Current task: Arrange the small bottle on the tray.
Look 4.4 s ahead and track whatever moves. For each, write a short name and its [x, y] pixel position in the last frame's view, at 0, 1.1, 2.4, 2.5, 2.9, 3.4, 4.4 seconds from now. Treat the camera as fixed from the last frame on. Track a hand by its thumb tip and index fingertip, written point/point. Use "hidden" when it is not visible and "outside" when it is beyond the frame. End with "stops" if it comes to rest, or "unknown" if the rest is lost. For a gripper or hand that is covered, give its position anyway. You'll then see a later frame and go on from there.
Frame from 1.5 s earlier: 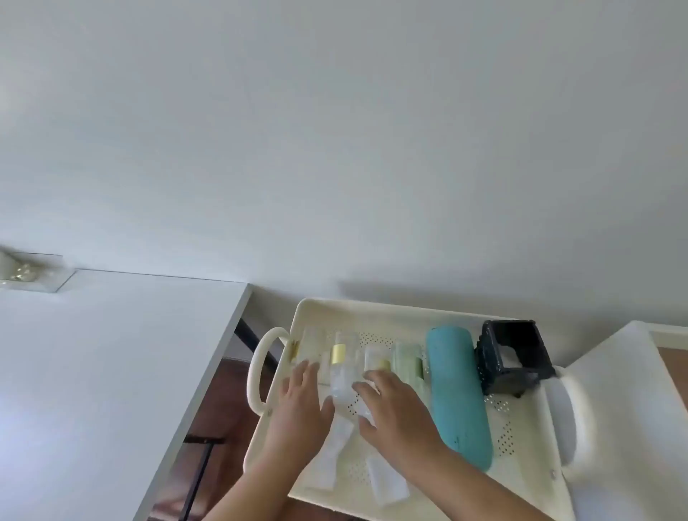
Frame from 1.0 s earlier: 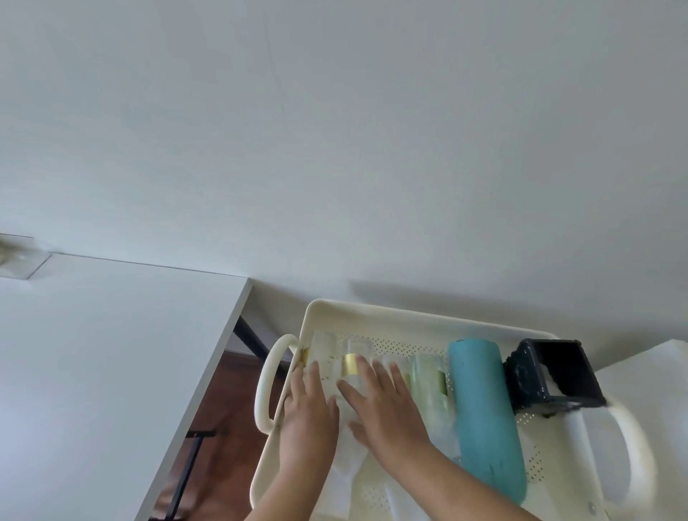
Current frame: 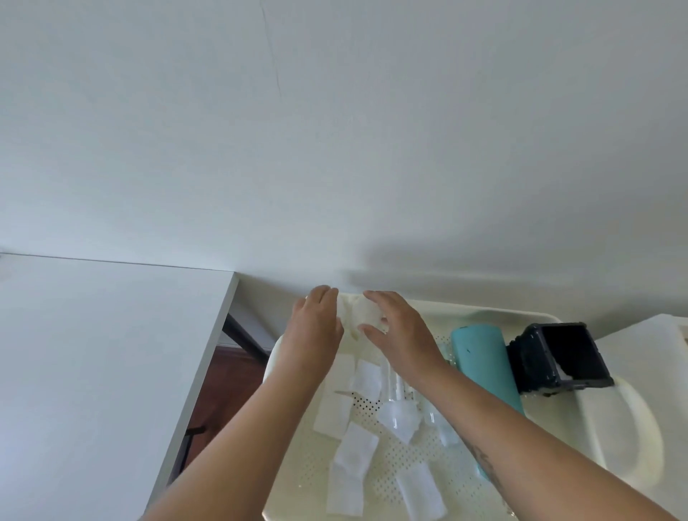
small clear bottle with white cap: [340, 309] [326, 314] stops
small clear bottle with amber label: [397, 392] [397, 392] [394, 367] [397, 357] [412, 326] [404, 319] [399, 319]
small pale green bottle: [435, 417] [435, 417] [448, 371] [451, 363] [441, 338] [434, 327] [447, 338]
left hand: [332, 318]/[332, 291] [393, 376]/[386, 351] [401, 388]/[383, 361] [404, 373]/[389, 343] [412, 338]/[409, 308] [405, 323]/[408, 293] [455, 415]/[452, 374]
right hand: [362, 324]/[364, 292] [442, 378]/[446, 348] [442, 397]/[441, 375] [447, 381]/[443, 358] [439, 343]/[432, 314] [430, 333]/[425, 303] [494, 423]/[502, 395]

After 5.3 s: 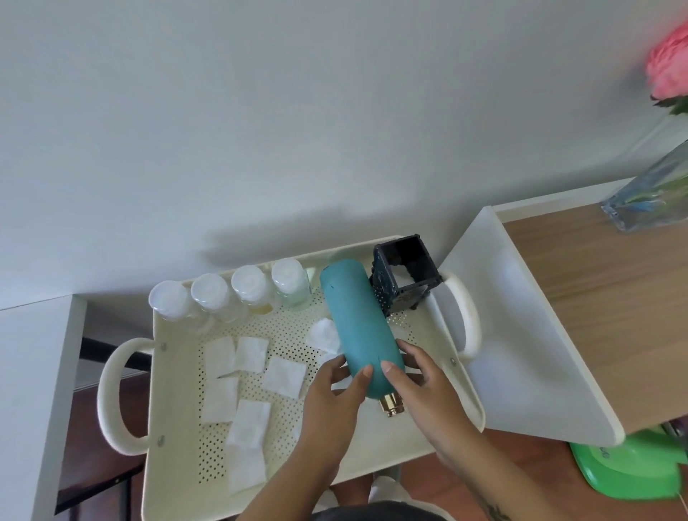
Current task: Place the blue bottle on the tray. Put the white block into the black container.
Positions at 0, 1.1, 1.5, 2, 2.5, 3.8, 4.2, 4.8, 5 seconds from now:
large blue bottle with gold cap: [360, 328] [338, 262] [335, 259] stops
left hand: [368, 366]/[354, 356] [321, 263]/[316, 247] [324, 261]/[312, 237] [334, 271]/[329, 219] [329, 280]/[309, 217] [229, 352]/[226, 350] [221, 391]/[218, 369] [211, 394]/[204, 385] [208, 386]/[205, 388]
right hand: [384, 358]/[393, 336] [352, 270]/[361, 226] [350, 250]/[357, 211] [331, 230]/[334, 216] [331, 246]/[336, 209] [299, 344]/[299, 340] [278, 374]/[286, 353] [284, 376]/[297, 378] [280, 372]/[296, 379]

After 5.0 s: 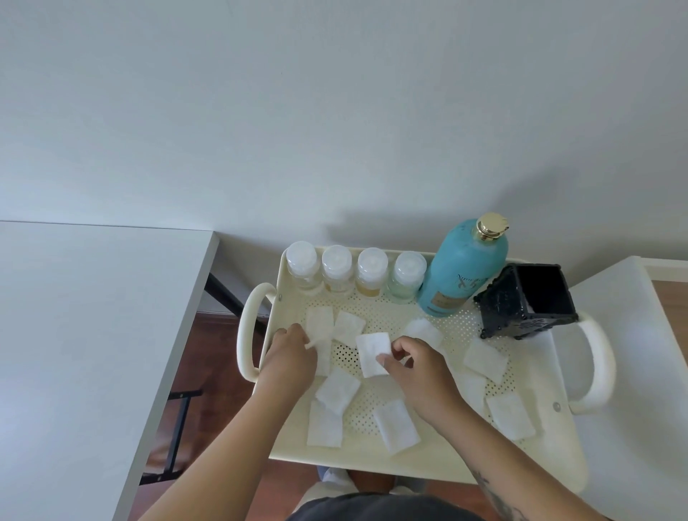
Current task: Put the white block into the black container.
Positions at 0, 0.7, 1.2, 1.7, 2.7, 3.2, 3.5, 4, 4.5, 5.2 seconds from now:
white square cotton pad: [374, 354] [520, 295] [536, 284] [531, 293] [533, 297] [533, 297] hidden hidden hidden hidden
white square cotton pad: [320, 358] [414, 316] [468, 318] [474, 315] [485, 312] [491, 310] [523, 314] [546, 289] [537, 289] [538, 289]
left hand: [308, 344]/[305, 345] [405, 304]/[403, 303] [458, 305]/[461, 308] [466, 301]/[467, 303] [477, 296]/[480, 298] [482, 295]/[481, 294] [514, 299]/[509, 295] [429, 310]/[425, 307] [326, 323]/[325, 304] [316, 322]/[312, 305]
right hand: [380, 354]/[393, 366] [534, 299]/[533, 306] [544, 290]/[556, 293] [547, 289]/[546, 286] [558, 277]/[549, 283] [526, 304]/[526, 320] [558, 304]/[552, 302] [563, 279]/[561, 281] [555, 283]/[562, 291] [537, 295]/[532, 317]

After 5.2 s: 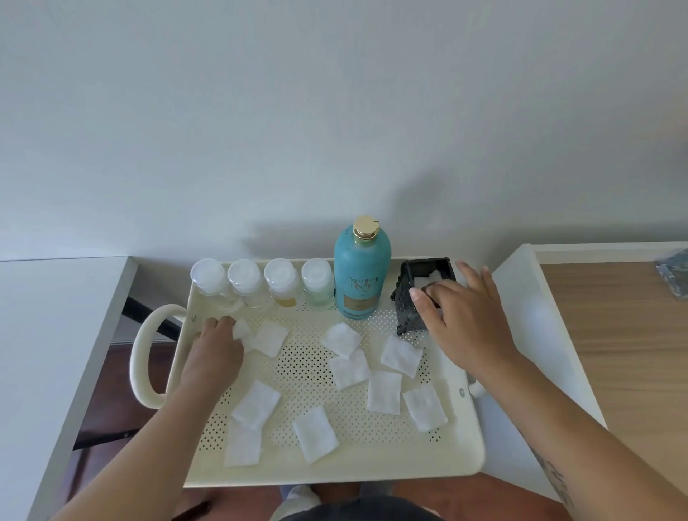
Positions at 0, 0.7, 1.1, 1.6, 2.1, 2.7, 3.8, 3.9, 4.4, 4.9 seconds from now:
white square cotton pad: [243, 334] [285, 312] [367, 304] [420, 290] [426, 284] [426, 286] [426, 287] [426, 287] [432, 286] hidden
white square cotton pad: [270, 338] [270, 338] [270, 338] [270, 338] [270, 338] [281, 351] [328, 327] [333, 323] [386, 306] [437, 272]
left hand: [234, 338]/[231, 322] [283, 314]/[281, 317] [357, 307]/[357, 305] [348, 300]/[349, 302] [275, 340]/[271, 328] [279, 352]/[274, 331] [326, 326]/[325, 332] [329, 320]/[331, 328] [382, 308]/[374, 313] [341, 315]/[338, 311]
right hand: [421, 289]/[429, 310] [416, 290]/[433, 320] [400, 299]/[397, 291] [430, 290]/[428, 292] [436, 283]/[437, 282] [445, 275]/[443, 283] [413, 294]/[430, 316] [413, 295]/[430, 320] [394, 311]/[394, 306] [448, 273]/[449, 275]

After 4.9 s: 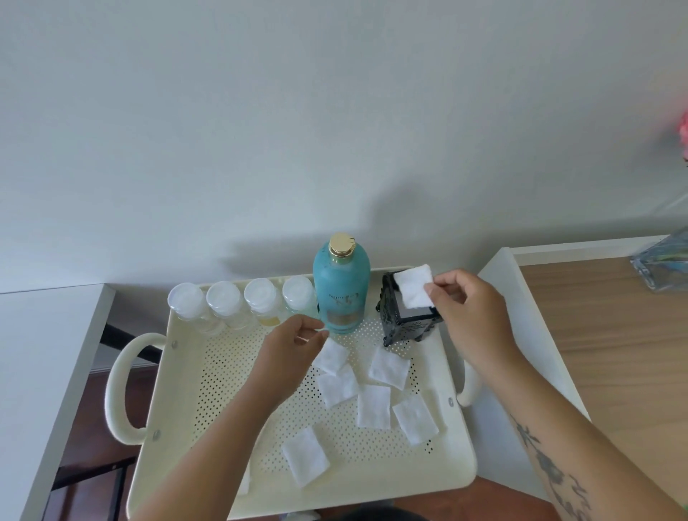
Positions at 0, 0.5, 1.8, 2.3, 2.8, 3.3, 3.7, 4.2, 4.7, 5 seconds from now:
white square cotton pad: [415, 287] [408, 299] [409, 297] [414, 305] [414, 305] [414, 305] hidden hidden hidden hidden
white square cotton pad: [331, 357] [331, 357] [332, 339] [352, 339] [366, 352] [371, 345] [399, 300] [410, 298] stops
left hand: [325, 332]/[323, 328] [323, 356]/[324, 329] [323, 342]/[320, 333] [341, 347]/[342, 343] [355, 362]/[351, 350] [355, 346]/[357, 343] [340, 345]/[343, 344] [334, 377]/[323, 353] [335, 377]/[333, 364] [330, 369]/[325, 369]
right hand: [429, 285]/[429, 287] [419, 292]/[420, 294] [399, 307]/[414, 323] [374, 344]/[377, 322] [380, 345]/[377, 339] [390, 335]/[388, 330] [417, 301]/[415, 301] [426, 294]/[422, 299] [402, 317]/[415, 320] [409, 307]/[414, 311]

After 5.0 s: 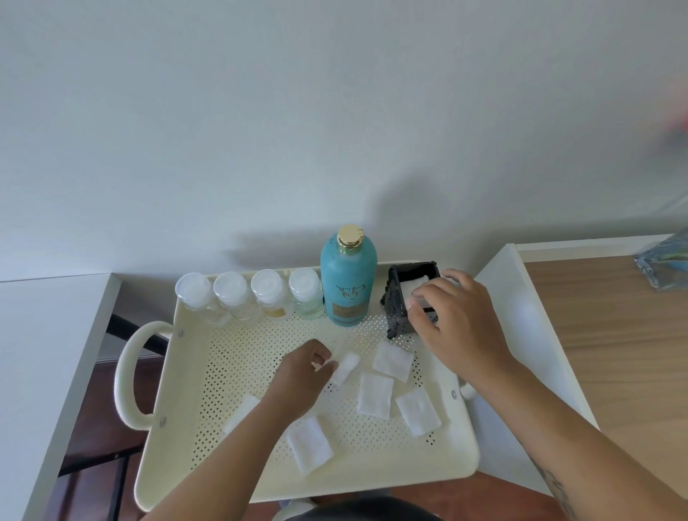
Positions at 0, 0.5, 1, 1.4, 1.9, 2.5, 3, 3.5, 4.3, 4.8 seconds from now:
white square cotton pad: [344, 368] [345, 330] [349, 333] [402, 292] [407, 287] [413, 288] [414, 287] [414, 288] [419, 296] hidden
white square cotton pad: [242, 415] [242, 415] [242, 415] [242, 415] [249, 422] [251, 420] [300, 391] [322, 371] [371, 368] [416, 294]
left hand: [334, 360]/[329, 360] [335, 331]/[333, 332] [332, 339]/[330, 337] [248, 387]/[243, 381] [253, 410]/[247, 394] [249, 391]/[246, 395] [295, 371]/[293, 376] [307, 353]/[305, 357] [359, 338]/[356, 336] [278, 358]/[274, 359]
right hand: [414, 299]/[418, 304] [409, 297]/[413, 304] [365, 324]/[363, 326] [419, 284]/[415, 282] [421, 282]/[426, 284] [430, 282]/[427, 283] [397, 314]/[410, 307] [393, 312]/[412, 321] [379, 344]/[379, 347] [426, 277]/[430, 285]

